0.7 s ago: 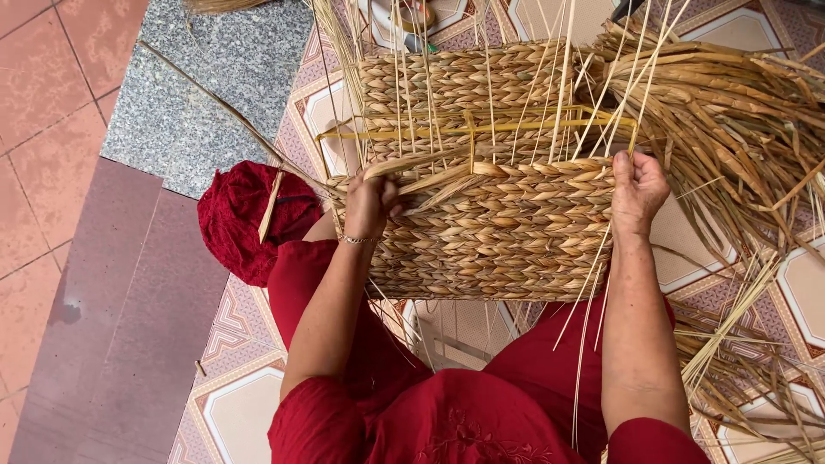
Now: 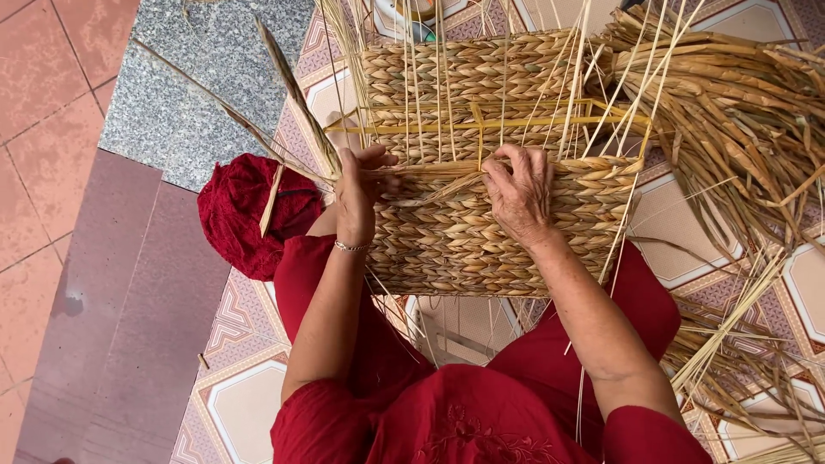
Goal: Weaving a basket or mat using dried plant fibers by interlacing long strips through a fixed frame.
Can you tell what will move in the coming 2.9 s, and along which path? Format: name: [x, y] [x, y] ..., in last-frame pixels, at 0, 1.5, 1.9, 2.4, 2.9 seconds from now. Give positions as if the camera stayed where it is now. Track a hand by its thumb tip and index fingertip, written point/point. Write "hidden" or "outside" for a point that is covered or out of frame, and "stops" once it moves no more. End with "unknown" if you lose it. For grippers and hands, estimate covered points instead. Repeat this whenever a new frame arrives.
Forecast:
long dried fiber strip: [258, 133] [285, 141] [338, 180] [308, 165] [317, 176]
thick dried fiber strip: [322, 139] [360, 111] [340, 138] [434, 212] [425, 217]
left hand: [345, 155]/[381, 155] [430, 152]/[450, 167] [451, 189]/[445, 149] [389, 189]/[384, 164] [342, 196]/[337, 197]
right hand: [488, 176]/[486, 166] [478, 168]/[481, 156] [479, 179]/[470, 176] [478, 160]/[487, 137] [475, 166]/[480, 153]

